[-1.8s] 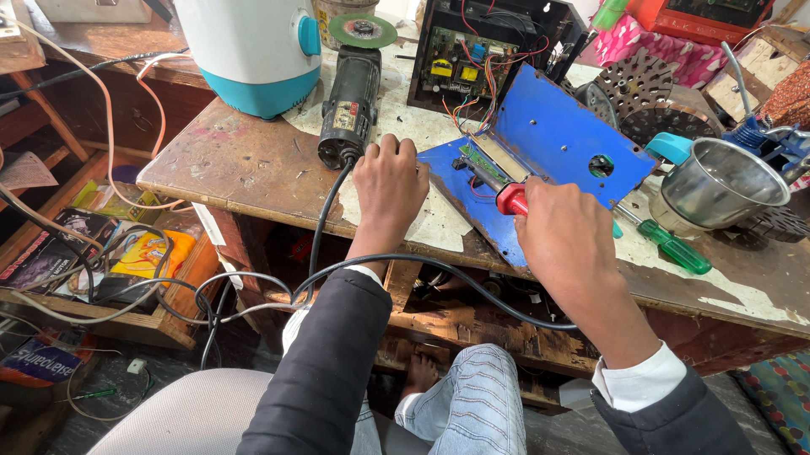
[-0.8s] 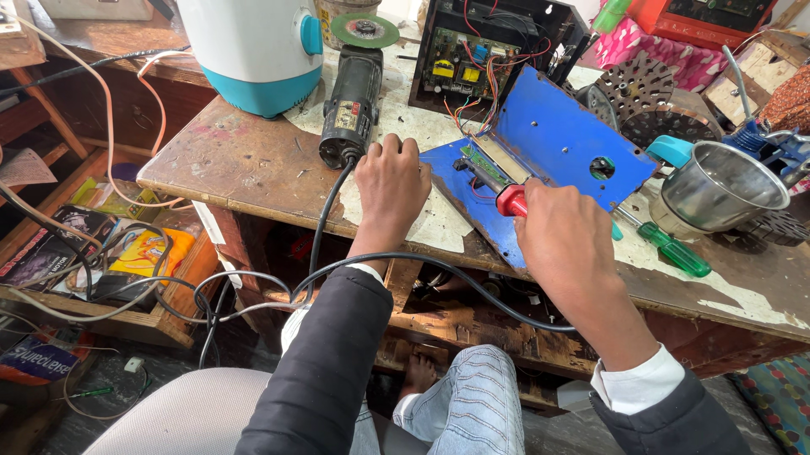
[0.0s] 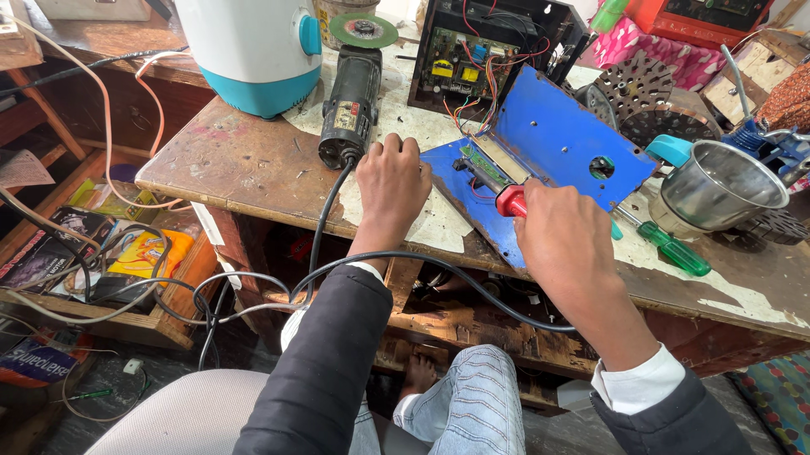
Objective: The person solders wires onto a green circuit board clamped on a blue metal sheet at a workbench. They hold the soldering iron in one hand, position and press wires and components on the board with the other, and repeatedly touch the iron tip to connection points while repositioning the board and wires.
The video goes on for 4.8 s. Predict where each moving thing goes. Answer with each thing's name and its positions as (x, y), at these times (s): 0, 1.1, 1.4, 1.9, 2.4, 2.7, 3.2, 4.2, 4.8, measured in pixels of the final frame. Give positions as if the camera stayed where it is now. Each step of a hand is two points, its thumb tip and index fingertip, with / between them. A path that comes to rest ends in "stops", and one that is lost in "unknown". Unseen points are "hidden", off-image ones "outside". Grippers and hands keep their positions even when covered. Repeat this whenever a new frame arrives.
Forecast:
red-handled soldering iron: (513, 202) (511, 201) (512, 200) (511, 201) (511, 201) (511, 202) (515, 198) (534, 146) (536, 152)
left hand: (421, 165)/(409, 160) (424, 167)/(408, 161) (422, 165)/(408, 160) (422, 162)/(409, 157) (419, 163)/(408, 157) (421, 162)/(410, 157) (424, 160)/(411, 156) (409, 152)/(400, 150) (406, 155)/(401, 154)
right hand: (522, 217)/(534, 207) (523, 217)/(532, 207) (522, 217)/(533, 207) (522, 217)/(534, 209) (519, 217)/(533, 207) (518, 218)/(533, 209) (522, 216)/(537, 205) (533, 169)/(556, 170) (532, 174)/(545, 165)

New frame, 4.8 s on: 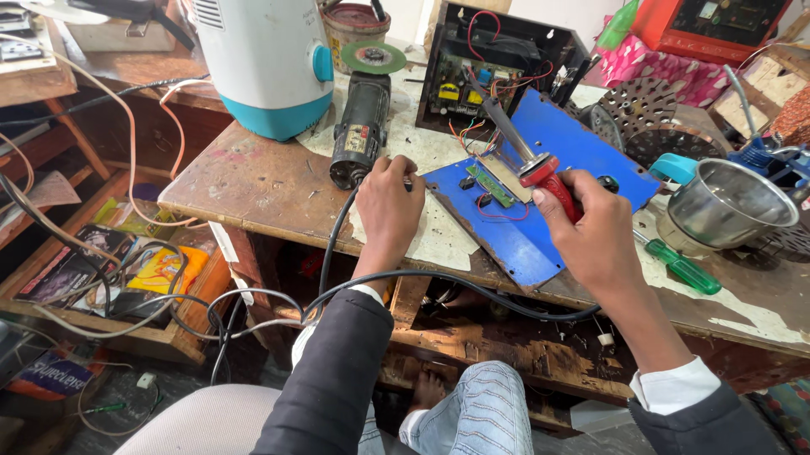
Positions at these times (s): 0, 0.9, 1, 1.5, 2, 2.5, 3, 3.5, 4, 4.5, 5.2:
red-handled soldering iron: (540, 172) (576, 165) (571, 169) (573, 161) (571, 160) (572, 161) (568, 162) (570, 162) (569, 161) (566, 162) (562, 181)
left hand: (414, 174)/(410, 173) (405, 155)/(405, 147) (408, 157)/(407, 145) (415, 160)/(416, 148) (432, 159)/(429, 129) (468, 175)/(467, 163) (445, 169)/(460, 137) (450, 161)/(455, 151) (462, 173)/(462, 166) (458, 181)/(467, 174) (458, 181)/(472, 170)
right hand: (537, 193)/(550, 184) (574, 180)/(561, 189) (572, 184)/(558, 193) (576, 177)/(559, 180) (573, 176)/(557, 181) (574, 174)/(557, 181) (570, 176)/(555, 182) (571, 175)/(554, 181) (571, 175)/(556, 180) (565, 176)/(552, 184) (558, 199)/(561, 210)

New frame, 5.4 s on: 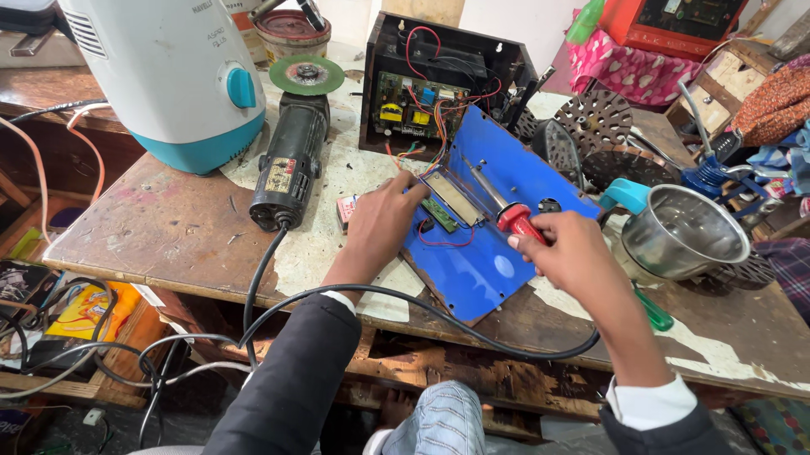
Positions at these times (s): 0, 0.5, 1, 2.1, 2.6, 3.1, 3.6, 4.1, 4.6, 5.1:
red-handled soldering iron: (515, 219) (515, 229) (505, 239) (512, 232) (513, 230) (516, 230) (507, 235) (507, 227) (504, 232) (500, 236)
left hand: (409, 202)/(423, 194) (410, 200)/(423, 191) (408, 204)/(424, 196) (358, 167)/(352, 147) (376, 170)/(373, 158) (408, 191)/(411, 181) (405, 199)/(416, 188) (410, 204)/(422, 193) (409, 206)/(418, 198) (411, 206)/(419, 201)
right hand: (513, 240)/(525, 247) (519, 251)/(535, 260) (508, 247)/(524, 265) (518, 242)/(534, 267) (515, 239)/(534, 264) (522, 242)/(534, 266) (511, 244)/(523, 263) (510, 239)/(525, 249) (509, 243)/(524, 257) (503, 246)/(519, 258)

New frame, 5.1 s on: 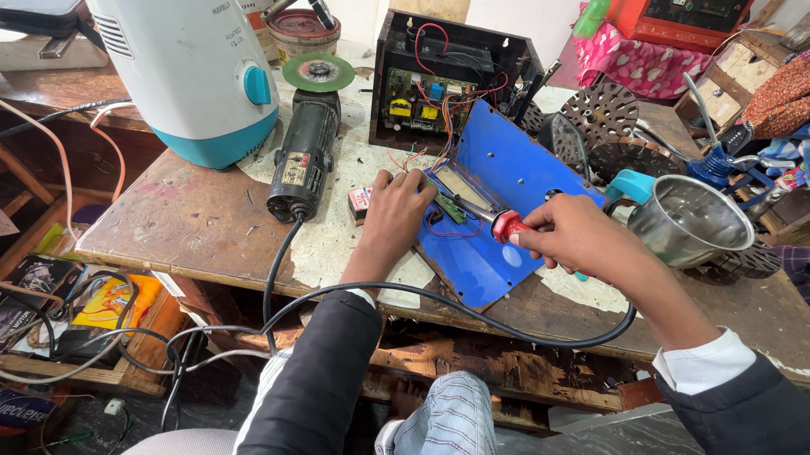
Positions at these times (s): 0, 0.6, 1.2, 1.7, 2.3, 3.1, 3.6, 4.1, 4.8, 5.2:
red-handled soldering iron: (508, 227) (506, 228) (506, 228) (505, 229) (504, 228) (500, 224) (499, 217) (519, 216) (513, 222) (509, 224)
right hand: (510, 237)/(526, 249) (509, 236)/(523, 246) (509, 236)/(524, 249) (508, 237)/(524, 250) (506, 236)/(524, 250) (509, 236)/(524, 242) (509, 229)/(531, 239) (525, 226)/(546, 249) (515, 230)/(541, 253) (516, 232)/(536, 253)

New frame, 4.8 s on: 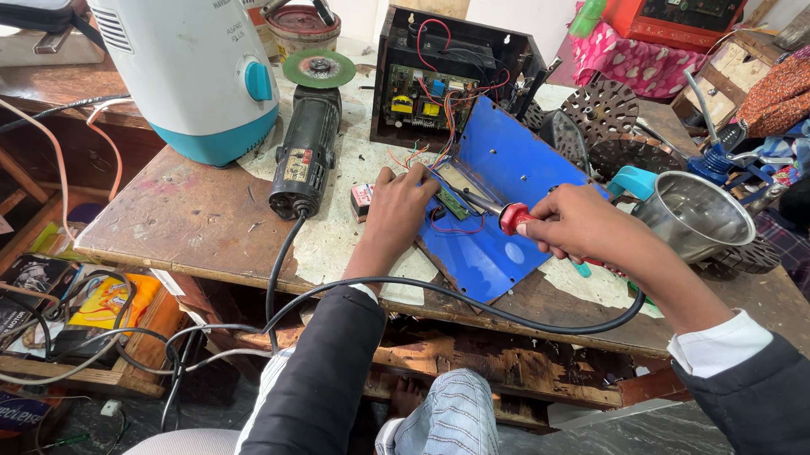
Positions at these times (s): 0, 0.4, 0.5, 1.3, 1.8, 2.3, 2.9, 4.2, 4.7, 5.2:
red-handled soldering iron: (515, 219) (511, 221) (511, 221) (506, 223) (504, 219) (504, 221) (515, 211) (512, 215) (510, 201) (501, 158)
right hand: (517, 227)/(543, 250) (518, 229)/(538, 250) (517, 230)/(536, 250) (511, 231)/(531, 249) (515, 232)/(527, 242) (511, 233)/(527, 241) (522, 225)/(540, 239) (517, 227)/(534, 240) (513, 214)/(518, 225) (507, 170)/(495, 178)

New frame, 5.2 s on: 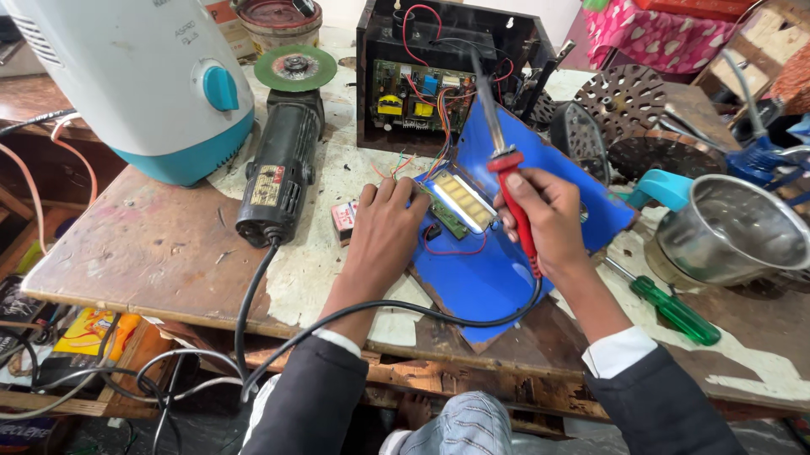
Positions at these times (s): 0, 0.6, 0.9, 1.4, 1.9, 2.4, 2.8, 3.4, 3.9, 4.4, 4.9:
red-handled soldering iron: (505, 162) (485, 119) (488, 121) (486, 120) (472, 121) (452, 122) (451, 126) (455, 124) (477, 124) (488, 125) (489, 124)
left hand: (411, 214)/(420, 202) (412, 223)/(415, 209) (415, 219)/(415, 211) (418, 225)/(417, 213) (406, 222)/(406, 209) (402, 218)/(391, 213) (399, 226)/(387, 216) (396, 228)/(386, 214) (407, 224)/(408, 209) (420, 222)/(422, 197) (422, 222)/(422, 203)
right hand: (512, 177)/(498, 185) (494, 137)/(478, 141) (495, 135)/(479, 140) (493, 135)/(477, 142) (481, 139)/(464, 142) (461, 143)/(447, 155) (460, 148)/(446, 153) (464, 147)/(450, 152) (486, 142)/(470, 146) (494, 142)/(480, 145) (495, 140)/(480, 145)

